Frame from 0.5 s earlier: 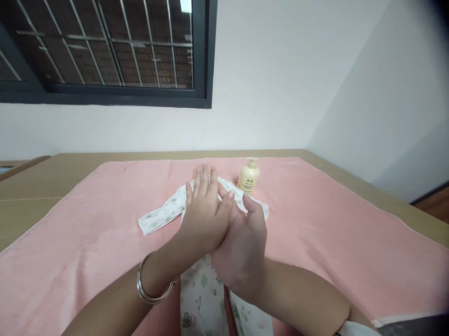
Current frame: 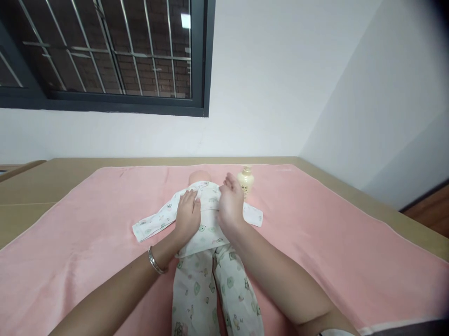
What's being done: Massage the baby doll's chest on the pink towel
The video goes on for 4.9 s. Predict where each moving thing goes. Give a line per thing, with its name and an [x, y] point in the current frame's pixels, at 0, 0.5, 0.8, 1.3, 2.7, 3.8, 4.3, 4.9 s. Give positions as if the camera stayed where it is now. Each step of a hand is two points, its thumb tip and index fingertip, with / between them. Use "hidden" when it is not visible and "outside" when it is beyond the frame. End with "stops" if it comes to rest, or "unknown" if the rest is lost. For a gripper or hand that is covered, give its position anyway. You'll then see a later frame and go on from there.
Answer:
right hand: [223, 184]/[225, 172] [197, 195]/[200, 187] [194, 202]/[189, 192] [197, 199]/[195, 188] [206, 194]/[210, 197] [208, 191]/[211, 197] [208, 192]/[210, 194] [206, 193]/[208, 197]

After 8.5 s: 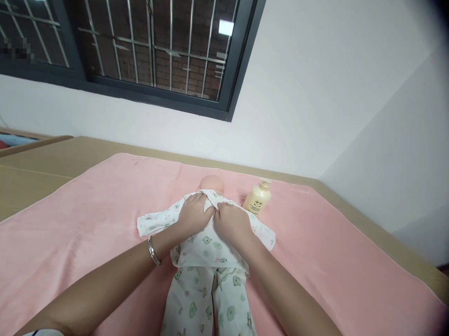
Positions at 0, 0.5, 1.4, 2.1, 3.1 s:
right hand: [218, 207]/[218, 211] [217, 199]/[219, 204] [217, 205]/[216, 207] [217, 204]/[218, 210] [218, 198]/[217, 193]

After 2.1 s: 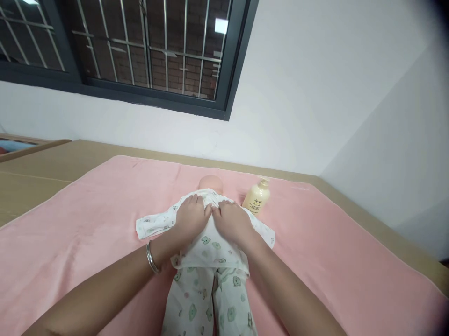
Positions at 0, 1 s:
right hand: [216, 204]/[217, 209] [216, 198]/[216, 193]

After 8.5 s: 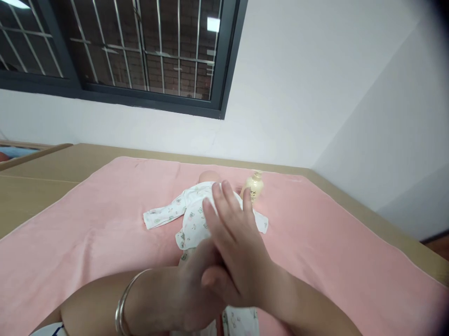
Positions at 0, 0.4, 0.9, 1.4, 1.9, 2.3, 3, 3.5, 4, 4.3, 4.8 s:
baby doll in white patterned pajamas: [201, 227] [201, 227] [201, 227] [201, 227] [210, 229] stops
left hand: [239, 232]/[257, 224] [201, 181]/[221, 181] [202, 183]/[229, 182] [235, 208]/[256, 202] [204, 186]/[208, 183] [204, 190]/[209, 188] [205, 194]/[209, 188] [208, 194]/[207, 189] stops
right hand: [190, 273]/[203, 199] [172, 284]/[192, 209] [192, 249]/[204, 196] [217, 233]/[217, 191] [205, 202]/[201, 190] [211, 198]/[211, 189] [211, 196]/[212, 188] [214, 199]/[214, 195] [215, 196]/[216, 197] [216, 192]/[216, 199] [213, 194]/[214, 196]

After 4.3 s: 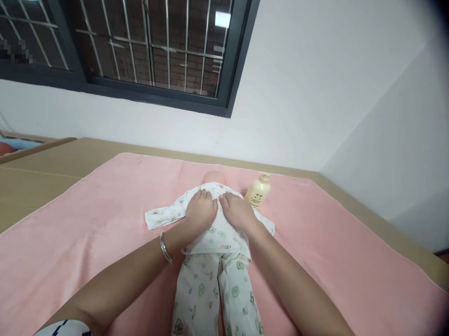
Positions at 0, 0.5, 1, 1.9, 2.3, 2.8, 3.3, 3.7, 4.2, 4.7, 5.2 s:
right hand: [221, 194]/[221, 201] [218, 196]/[219, 198] [219, 198]/[220, 193] [219, 199]/[217, 195] [212, 201]/[214, 193] [219, 195]/[219, 188] [217, 201]/[216, 193] [218, 202]/[217, 195] [220, 198]/[219, 191] [219, 197]/[220, 187] [218, 202]/[217, 193]

